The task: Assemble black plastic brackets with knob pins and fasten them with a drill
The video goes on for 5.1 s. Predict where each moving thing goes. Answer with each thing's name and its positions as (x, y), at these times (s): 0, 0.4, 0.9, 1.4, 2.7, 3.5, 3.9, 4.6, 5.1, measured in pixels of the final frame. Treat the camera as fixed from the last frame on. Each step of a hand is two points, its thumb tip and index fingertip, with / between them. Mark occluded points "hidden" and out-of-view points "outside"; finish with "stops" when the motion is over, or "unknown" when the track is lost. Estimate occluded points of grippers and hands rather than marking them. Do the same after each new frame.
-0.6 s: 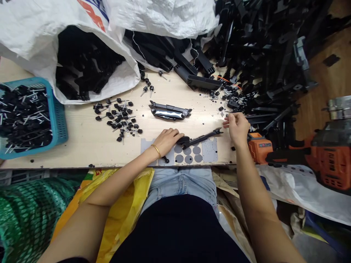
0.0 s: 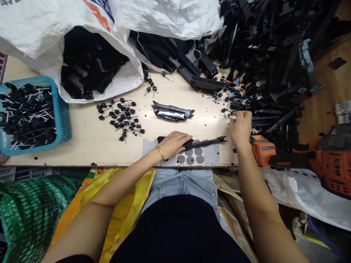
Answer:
black folding bracket: (191, 143) (190, 142) (191, 141) (189, 141) (186, 138) (187, 138) (187, 139) (195, 145) (191, 152)
left hand: (184, 147)/(192, 138) (187, 147)/(189, 138) (188, 146)/(194, 136) (140, 132)/(144, 129) (159, 138)/(161, 134) (162, 138)/(163, 135) (165, 144)/(165, 138) (197, 162)/(191, 159) (180, 148)/(187, 166)
right hand: (232, 120)/(231, 113) (191, 147)/(189, 140) (228, 114)/(229, 108) (229, 116)/(229, 112) (201, 141)/(192, 141) (195, 143)/(189, 134) (195, 144)/(188, 134) (198, 129)/(194, 141) (198, 141)/(190, 148)

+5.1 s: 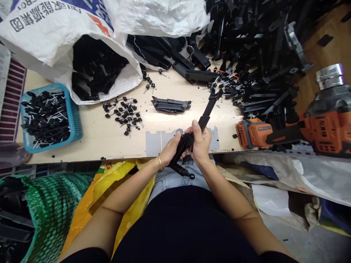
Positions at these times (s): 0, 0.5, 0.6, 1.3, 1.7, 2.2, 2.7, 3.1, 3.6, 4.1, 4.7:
black folding bracket: (191, 138) (188, 137) (186, 137) (191, 139) (198, 151) (200, 131) (191, 148) (176, 169) (170, 166) (182, 150) (176, 92)
left hand: (179, 130)/(188, 149) (171, 132)/(188, 140) (174, 134)/(188, 142) (177, 141)/(187, 136) (184, 158)/(190, 155) (195, 168)/(188, 130) (182, 153)/(182, 140) (171, 175)/(177, 165) (160, 174)/(173, 153) (187, 161)/(179, 129) (196, 111)/(191, 93)
right hand: (194, 121)/(188, 131) (188, 116)/(181, 129) (179, 118)/(178, 134) (189, 125)/(185, 137) (195, 135)/(194, 152) (208, 111)/(202, 126) (196, 152)/(201, 144) (177, 183)/(192, 186) (172, 180)/(187, 179) (177, 134)/(172, 127) (191, 81)/(189, 76)

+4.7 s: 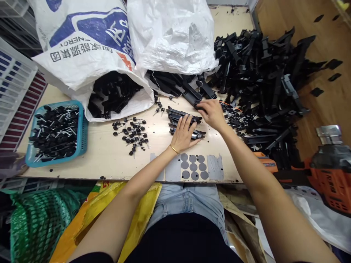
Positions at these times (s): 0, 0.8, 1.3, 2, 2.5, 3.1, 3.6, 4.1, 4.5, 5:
black plastic channel piece: (207, 107) (205, 161) (190, 156) (190, 158) (191, 157) (190, 157) (189, 163) (190, 164) (188, 159) (188, 169)
short black plastic link: hidden (115, 110) (177, 155) (182, 155) (185, 154) (185, 154) (175, 157) (178, 155) (182, 179) (191, 199)
black forked plastic arm: hidden hidden hidden hidden hidden hidden (253, 105) (237, 162) (218, 150) (208, 152)
left hand: (200, 138)/(197, 122) (118, 113)/(116, 107) (179, 158)/(180, 151) (185, 157)/(184, 155) (185, 151)/(186, 149) (186, 154)/(188, 152) (179, 157)/(178, 151) (188, 168)/(193, 164) (186, 164)/(184, 160) (192, 176)/(192, 172)
right hand: (198, 111)/(196, 105) (212, 158)/(206, 151) (194, 160)/(190, 149) (192, 164)/(187, 151) (192, 164)/(188, 150) (191, 166)/(188, 152) (254, 104)/(254, 99) (228, 138)/(234, 132) (217, 155)/(223, 155) (198, 153)/(200, 158)

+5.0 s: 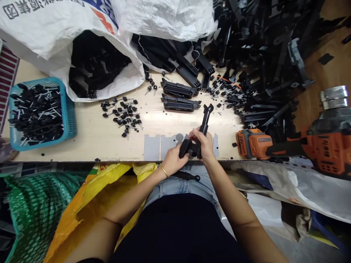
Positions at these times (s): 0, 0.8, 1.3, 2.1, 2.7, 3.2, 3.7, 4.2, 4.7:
black plastic channel piece: (184, 149) (187, 162) (188, 160) (184, 134) (179, 133) stops
short black plastic link: (188, 176) (188, 193) (182, 188) (168, 144) (167, 141) stops
black forked plastic arm: (204, 126) (203, 138) (206, 140) (208, 139) stops
black knob pin: hidden hidden hidden hidden hidden (140, 109) (150, 117) (160, 121) (164, 127)
left hand: (188, 154)/(188, 151) (186, 168)/(189, 161) (185, 167)/(186, 158) (171, 127)/(178, 121) (135, 108)/(137, 105) (142, 110)/(141, 108) (152, 118)/(151, 113) (165, 124)/(164, 120) (166, 130)/(165, 125)
right hand: (193, 129)/(195, 136) (194, 138)/(194, 149) (197, 138)/(196, 148) (224, 92)/(223, 87) (224, 97)/(223, 97) (196, 131)/(194, 130) (197, 141)/(193, 130) stops

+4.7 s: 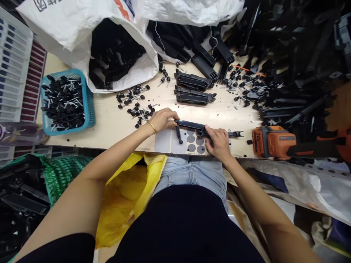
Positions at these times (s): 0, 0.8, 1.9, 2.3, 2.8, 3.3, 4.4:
black plastic channel piece: (191, 125) (191, 127) (202, 144) (196, 154) (189, 180) (205, 149) (194, 107)
short black plastic link: (178, 133) (179, 128) (192, 138) (185, 146) (174, 184) hidden hidden
black forked plastic arm: (223, 134) (221, 136) (230, 142) hidden hidden hidden hidden
left hand: (177, 124)/(177, 119) (182, 133)/(175, 120) (185, 146)/(199, 128) (183, 151)/(196, 140) (191, 197)/(191, 169) (209, 154)/(211, 133) (152, 105)/(151, 102)
right hand: (207, 139)/(204, 125) (187, 128)/(178, 115) (210, 146)/(209, 140) (203, 161)/(211, 155) (195, 194)/(206, 195) (211, 119)/(209, 117) (226, 92)/(224, 87)

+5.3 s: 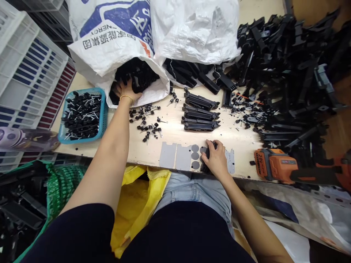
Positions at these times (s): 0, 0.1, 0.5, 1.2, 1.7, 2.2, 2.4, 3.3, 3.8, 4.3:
black plastic channel piece: (206, 159) (205, 158) (211, 153) (207, 151) stops
short black plastic link: hidden hidden (152, 109) (185, 147) (189, 158) (193, 154) (195, 149) (200, 146) stops
short black plastic link: hidden hidden (142, 112) (151, 122) stops
left hand: (142, 94)/(132, 82) (143, 93)/(132, 83) (155, 113)/(153, 106) (186, 149)/(184, 146) (191, 159)/(190, 152) (194, 154)/(193, 152) (197, 150)/(197, 146) (200, 145)/(199, 144) (202, 147)/(202, 145) (201, 146)/(202, 144)

